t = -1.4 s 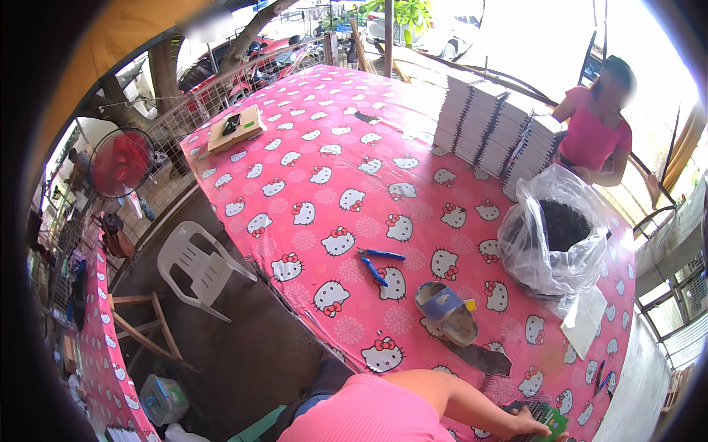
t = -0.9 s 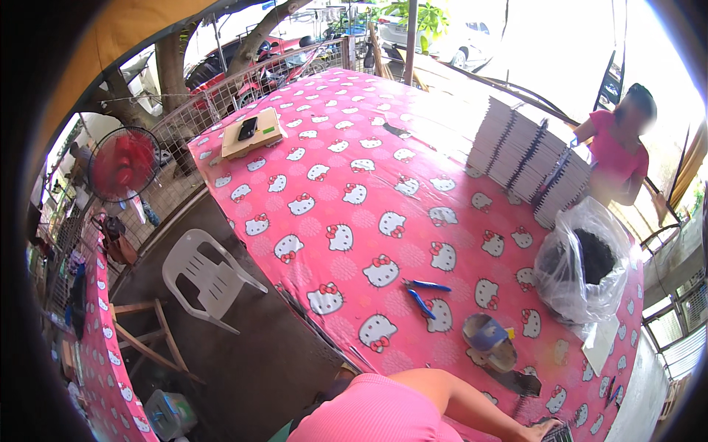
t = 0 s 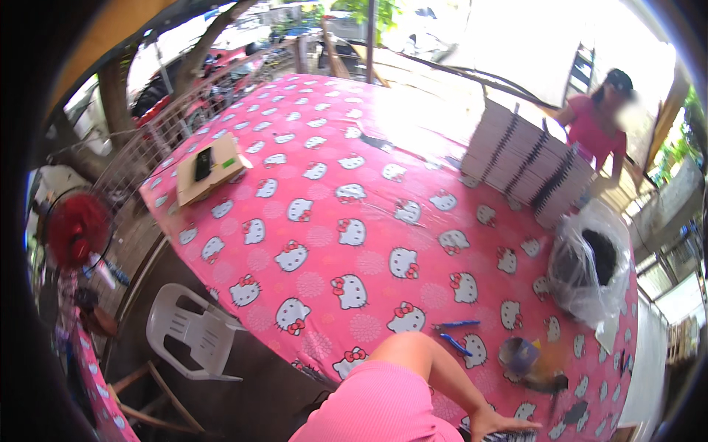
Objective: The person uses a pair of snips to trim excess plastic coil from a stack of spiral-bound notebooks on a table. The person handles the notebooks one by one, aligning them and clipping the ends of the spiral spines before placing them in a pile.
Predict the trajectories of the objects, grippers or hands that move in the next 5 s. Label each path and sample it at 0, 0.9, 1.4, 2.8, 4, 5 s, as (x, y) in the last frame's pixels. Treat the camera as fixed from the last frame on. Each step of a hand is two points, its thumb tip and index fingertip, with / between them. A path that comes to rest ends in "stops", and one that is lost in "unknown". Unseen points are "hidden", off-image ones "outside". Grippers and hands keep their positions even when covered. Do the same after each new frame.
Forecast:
stack of green spiral notebooks: hidden outside (488, 434) (372, 319) stops

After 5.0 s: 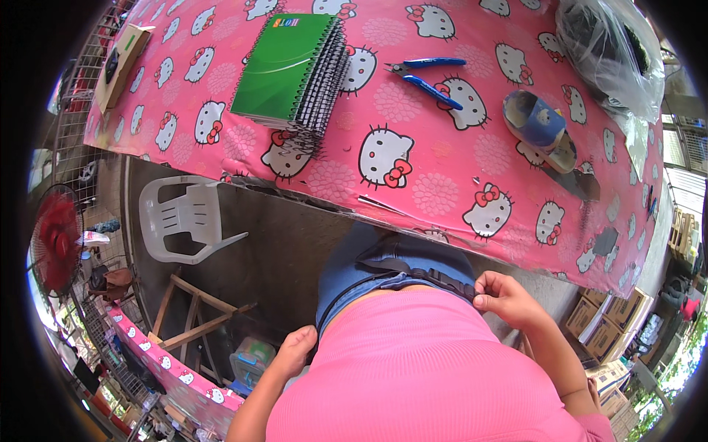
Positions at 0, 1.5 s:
left hand: (314, 329)/(314, 344) (380, 238)/(374, 239)
right hand: (470, 299)/(479, 294) (475, 282)/(475, 282)

